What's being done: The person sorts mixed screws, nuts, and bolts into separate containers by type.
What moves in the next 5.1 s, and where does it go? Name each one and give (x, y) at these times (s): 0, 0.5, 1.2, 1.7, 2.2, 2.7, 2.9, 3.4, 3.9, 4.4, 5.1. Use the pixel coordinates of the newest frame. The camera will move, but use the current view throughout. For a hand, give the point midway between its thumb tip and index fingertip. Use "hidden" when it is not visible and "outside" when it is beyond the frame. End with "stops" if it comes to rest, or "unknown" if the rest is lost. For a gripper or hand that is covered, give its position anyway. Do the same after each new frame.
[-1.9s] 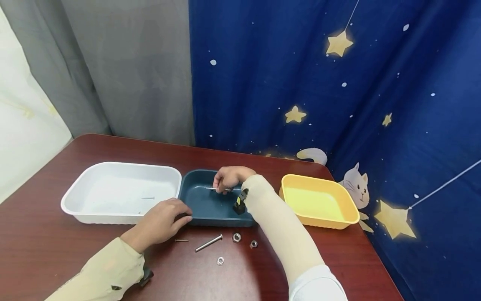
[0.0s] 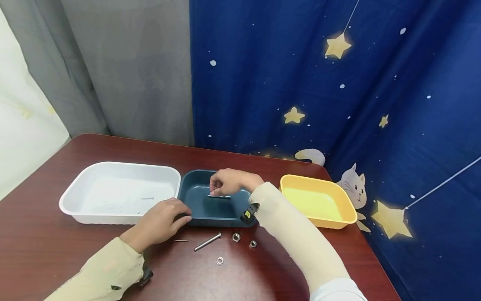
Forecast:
long silver bolt: (207, 242) (207, 242) (207, 242) (207, 245) (206, 245) (206, 244) (206, 240) (212, 217) (218, 202) stops
right hand: (207, 195) (202, 212) (193, 243) (196, 250) (198, 251) (197, 247) (197, 242) (203, 222) (211, 208) stops

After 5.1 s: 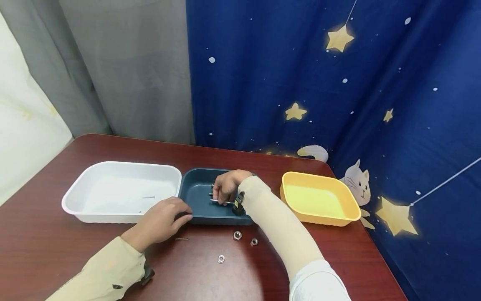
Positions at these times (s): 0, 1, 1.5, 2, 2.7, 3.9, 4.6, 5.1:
long silver bolt: (222, 201) (217, 212) stops
yellow plastic tray: (320, 199) (320, 199) (320, 199) (320, 199) (320, 199) (318, 198) (313, 197) (310, 197)
left hand: (187, 216) (187, 216) (188, 217) (188, 218) (188, 218) (181, 241) stops
right hand: (214, 203) (230, 179) (266, 169) (292, 176) (330, 183) (348, 199) (342, 197) (339, 197)

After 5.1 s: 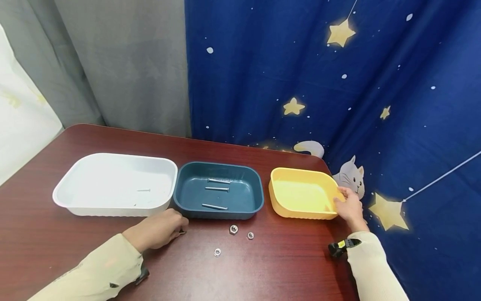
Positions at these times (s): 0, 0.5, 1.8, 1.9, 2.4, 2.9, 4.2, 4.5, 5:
left hand: (175, 234) (180, 232) (184, 234) (185, 234) (186, 235) (184, 233) (215, 234) (224, 234) (228, 238)
right hand: (335, 193) (332, 193) (325, 192) (325, 192) (325, 192) (325, 192) (329, 198) stops

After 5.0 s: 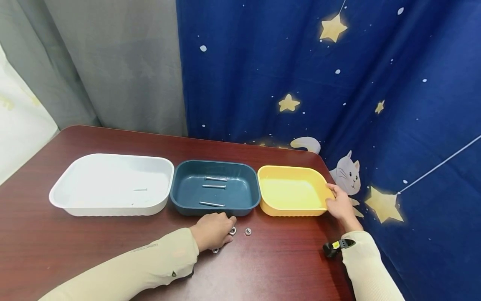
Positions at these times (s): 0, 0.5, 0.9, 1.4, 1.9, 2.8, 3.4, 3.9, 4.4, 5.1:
large steel hex nut: (232, 231) (239, 232) hidden hidden hidden hidden hidden (276, 206) stops
left hand: (226, 235) (231, 235) (249, 225) (261, 206) (269, 192) (274, 203) (270, 200) (273, 193) (250, 197) (218, 245)

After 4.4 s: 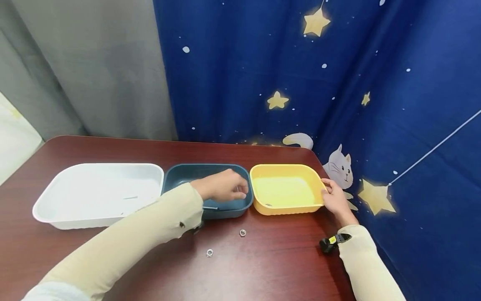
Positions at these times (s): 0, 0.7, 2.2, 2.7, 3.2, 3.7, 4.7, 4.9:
bright silver hex nut: (210, 252) (209, 254) (236, 226) (252, 197) (269, 188) (271, 193) hidden hidden
left hand: (241, 198) (211, 248) (233, 231) (251, 197) (265, 184) (264, 183) (266, 206) (260, 223)

